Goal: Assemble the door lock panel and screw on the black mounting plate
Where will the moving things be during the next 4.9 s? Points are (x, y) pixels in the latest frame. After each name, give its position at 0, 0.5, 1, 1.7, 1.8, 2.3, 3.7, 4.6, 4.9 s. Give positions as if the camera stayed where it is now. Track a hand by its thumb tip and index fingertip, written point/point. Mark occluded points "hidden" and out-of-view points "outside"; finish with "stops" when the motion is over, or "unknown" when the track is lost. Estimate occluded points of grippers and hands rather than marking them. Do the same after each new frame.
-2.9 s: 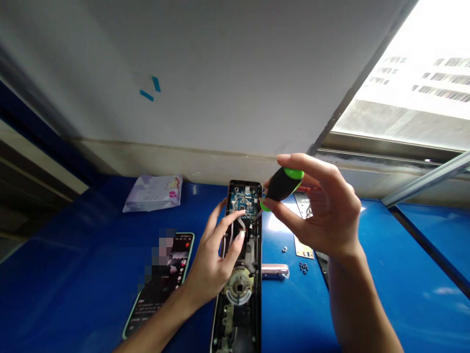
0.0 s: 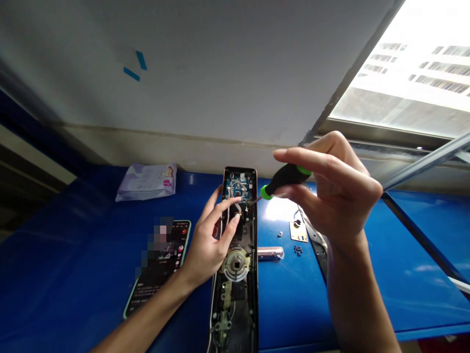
green and black screwdriver: (278, 183) (264, 186) (331, 171) (292, 202) (292, 200) (342, 182) (280, 182) (232, 213) (222, 226)
small black screw: hidden hidden hidden (289, 237) (289, 236) (268, 236) (212, 236) hidden hidden
left hand: (236, 218)/(240, 200) (237, 219)/(241, 200) (237, 219)/(241, 204) (243, 231)/(252, 224) (243, 230)/(251, 224) (246, 232)/(247, 217) (223, 219)/(234, 213) (206, 214)/(229, 217) (207, 209)/(228, 210)
right hand: (278, 185)/(279, 148) (264, 199)/(251, 165) (316, 173)/(343, 142) (284, 203)/(284, 190) (285, 201)/(286, 190) (332, 165)/(373, 144) (265, 198)/(304, 133) (224, 221)/(210, 176) (230, 224)/(206, 196)

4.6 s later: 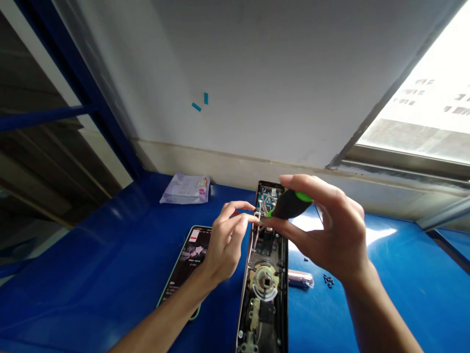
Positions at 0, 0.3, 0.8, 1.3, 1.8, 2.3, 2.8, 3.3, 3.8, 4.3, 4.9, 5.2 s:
green and black screwdriver: (285, 207) (283, 213) (289, 201) (290, 207) (291, 209) (292, 211) (297, 210) (293, 204) (296, 204) (313, 203) (328, 224) (334, 222)
left hand: (244, 217)/(262, 225) (244, 213)/(260, 218) (243, 212)/(261, 223) (243, 212)/(262, 219) (244, 212)/(262, 220) (244, 213)/(261, 217) (245, 214)/(261, 215) (245, 215)/(263, 226) (245, 215)/(262, 227) (250, 218)/(264, 224) (284, 258)/(298, 258) (283, 257)/(297, 258)
right hand: (269, 218)/(281, 171) (282, 218)/(284, 181) (300, 205)/(292, 168) (293, 208)/(297, 177) (292, 209)/(287, 179) (292, 216)/(285, 187) (285, 216)/(289, 187) (297, 212)/(290, 172) (300, 214)/(286, 175) (307, 208)/(315, 172) (322, 223)/(320, 208) (327, 219)/(328, 205)

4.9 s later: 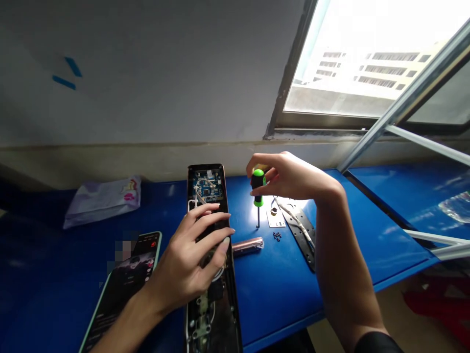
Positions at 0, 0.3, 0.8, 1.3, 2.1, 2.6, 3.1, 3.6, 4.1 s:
green and black screwdriver: (258, 194) (262, 190) (264, 187) (276, 178) (289, 172) (250, 181) (241, 183) (233, 196) (216, 196)
small black screw: (257, 229) (261, 225) (259, 223) (248, 237) (249, 228) (220, 240) (219, 238) (221, 246) (194, 249)
left hand: (223, 240)/(235, 234) (220, 239)/(234, 235) (223, 238)/(234, 234) (245, 237)/(247, 236) (249, 230)/(250, 227) (223, 241)/(219, 244) (221, 241)/(223, 243) (221, 251)/(221, 255) (210, 247)/(209, 240)
right hand: (253, 195)/(250, 181) (256, 190)/(255, 176) (258, 188)/(257, 173) (271, 169)/(273, 147) (285, 165)/(295, 142) (252, 171)/(258, 149) (239, 178)/(245, 151) (242, 199)/(230, 153) (211, 213)/(202, 161)

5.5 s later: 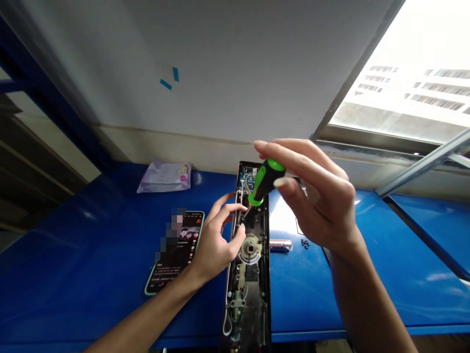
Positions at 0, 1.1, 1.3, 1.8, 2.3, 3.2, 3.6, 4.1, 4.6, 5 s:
green and black screwdriver: (262, 187) (266, 188) (272, 194) (270, 188) (271, 194) (269, 189) (271, 187) (295, 183) (293, 180) (351, 167)
small black screw: (243, 220) (249, 221) (248, 219) (249, 219) (249, 219) (253, 221) (252, 220) hidden hidden hidden
small black screw: (273, 212) (273, 212) (273, 212) (273, 212) (273, 212) (273, 212) (273, 212) (273, 212) (282, 210) (293, 213)
left hand: (241, 225)/(245, 212) (241, 225)/(245, 213) (241, 225)/(245, 211) (241, 224)/(245, 212) (241, 225)/(245, 212) (241, 224)/(245, 213) (243, 225)/(246, 210) (262, 219)/(269, 209) (260, 216)/(267, 209) (272, 231)/(272, 219)
right hand: (270, 188)/(254, 153) (278, 189)/(255, 156) (265, 200)/(263, 168) (280, 188)/(259, 156) (270, 198)/(262, 170) (272, 197)/(251, 164) (265, 193)/(262, 163) (288, 184)/(289, 169) (287, 179)/(289, 168) (344, 156)/(371, 139)

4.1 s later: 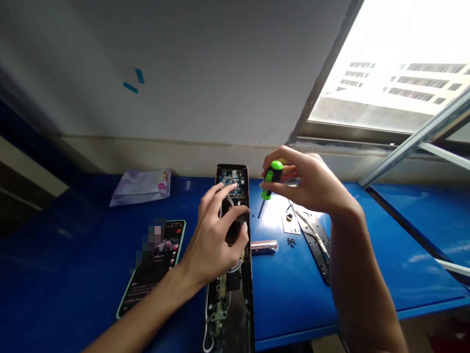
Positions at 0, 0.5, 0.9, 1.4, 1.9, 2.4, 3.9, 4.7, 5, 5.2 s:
green and black screwdriver: (269, 185) (269, 182) (310, 170) (303, 173) (302, 176) (307, 172) (295, 170) (298, 169) (294, 172) (288, 173)
small black screw: (254, 216) (260, 213) (254, 223) (244, 224) (246, 228) (247, 224) (239, 219) (242, 220) stops
left hand: (242, 224)/(249, 213) (240, 222)/(246, 214) (251, 237)/(251, 224) (244, 228)/(247, 227) (240, 226)/(243, 233) (243, 229)/(246, 226) (240, 225)/(244, 222) (242, 227)/(241, 222) (240, 226)/(242, 212) (240, 227)/(246, 214)
right hand: (263, 186)/(263, 171) (264, 181)/(264, 170) (303, 158)/(325, 139) (299, 158)/(321, 143) (297, 165)/(320, 143) (297, 162)/(323, 140) (297, 158)/(322, 135) (298, 155)/(317, 139) (291, 161)/(312, 142) (282, 165)/(300, 143)

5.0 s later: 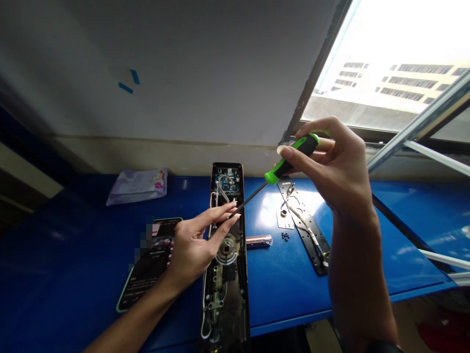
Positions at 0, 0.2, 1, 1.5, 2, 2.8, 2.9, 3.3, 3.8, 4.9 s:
green and black screwdriver: (282, 169) (277, 170) (260, 186) (249, 195) (242, 193) (238, 184) (240, 186) (242, 187) (244, 187) (247, 186)
small black screw: (234, 212) (237, 212) (232, 216) (226, 219) (218, 223) (224, 217) stops
left hand: (235, 221)/(237, 208) (234, 222)/(240, 210) (219, 233)/(241, 215) (220, 231)/(238, 216) (215, 210)/(218, 189) (216, 208)/(218, 193) (217, 207)/(219, 193) (217, 208)/(219, 193) (217, 209)/(227, 203) (217, 209)/(228, 208)
right hand: (278, 158)/(298, 141) (271, 162)/(288, 143) (251, 198)/(252, 168) (234, 216)/(235, 184) (247, 197)/(233, 164) (249, 178)/(225, 155) (249, 180)/(232, 159) (251, 182)/(236, 161) (245, 187)/(233, 162) (246, 187)/(238, 161)

